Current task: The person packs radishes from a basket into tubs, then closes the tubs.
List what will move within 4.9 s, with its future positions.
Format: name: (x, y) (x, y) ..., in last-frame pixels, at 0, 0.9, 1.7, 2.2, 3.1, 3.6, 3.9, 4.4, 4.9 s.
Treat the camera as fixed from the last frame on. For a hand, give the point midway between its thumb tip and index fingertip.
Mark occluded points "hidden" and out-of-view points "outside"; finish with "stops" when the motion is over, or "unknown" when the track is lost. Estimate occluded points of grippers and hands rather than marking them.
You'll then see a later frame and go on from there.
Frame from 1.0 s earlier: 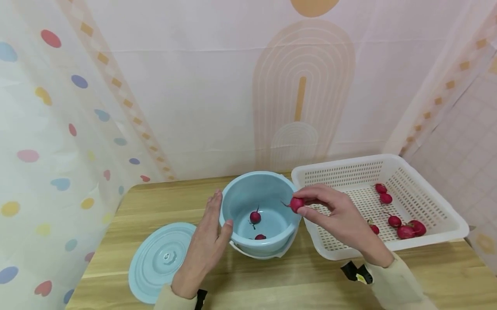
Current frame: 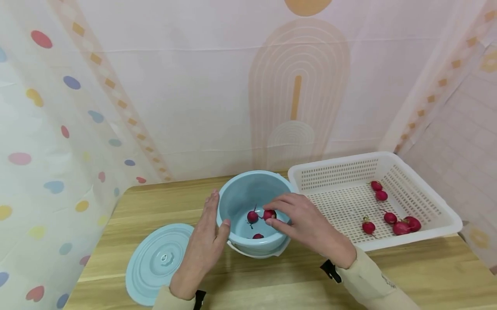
red radish with thin root: (269, 215) (279, 223) stops
round red radish: (369, 227) (369, 227) (369, 227) (369, 227) (369, 227) (367, 228) (368, 228) (370, 222) (370, 216)
right hand: (254, 216) (309, 210) (350, 203) (356, 205) (352, 216) (351, 225) (351, 228) (354, 222) (356, 215)

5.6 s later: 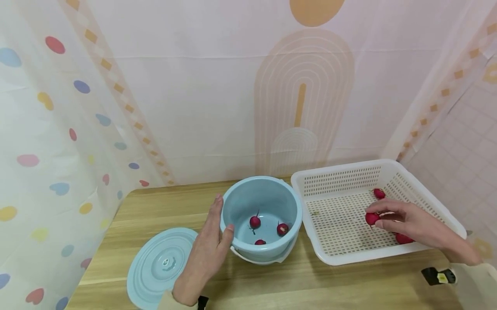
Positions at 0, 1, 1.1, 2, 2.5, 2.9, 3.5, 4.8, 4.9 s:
round red radish: (372, 218) (363, 212) (361, 211) (336, 207) (320, 206) (302, 204) (278, 211) hidden hidden
right hand: (359, 218) (351, 213) (349, 213) (325, 209) (308, 208) (291, 206) (265, 214) (277, 217) (284, 216)

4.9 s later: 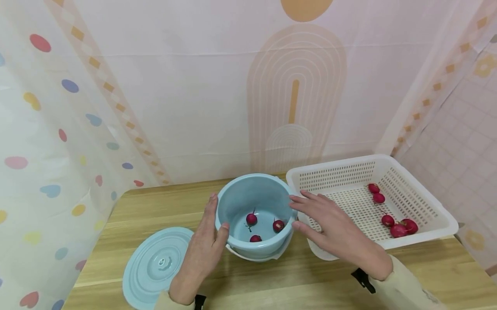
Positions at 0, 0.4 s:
right hand: (279, 214) (309, 198)

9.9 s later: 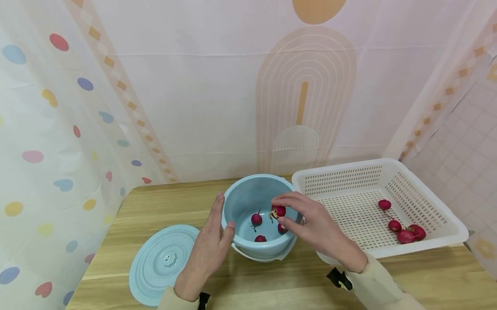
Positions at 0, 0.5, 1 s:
red radish with pale stem: (278, 211) (277, 211) (271, 238)

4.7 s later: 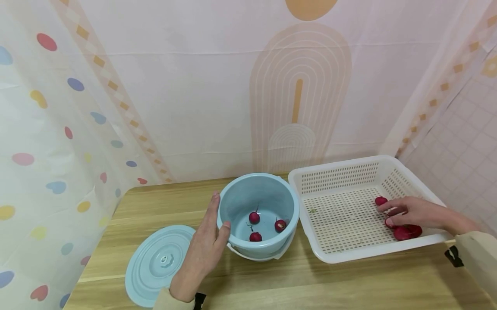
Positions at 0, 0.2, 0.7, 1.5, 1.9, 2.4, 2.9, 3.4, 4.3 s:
small red radish: (390, 222) (390, 221) (390, 222) (385, 211) (382, 207) (375, 204) (361, 201) (341, 203) (302, 208)
right hand: (368, 216) (369, 218) (370, 222) (369, 211) (366, 207) (361, 204) (349, 202) (329, 205) (290, 210)

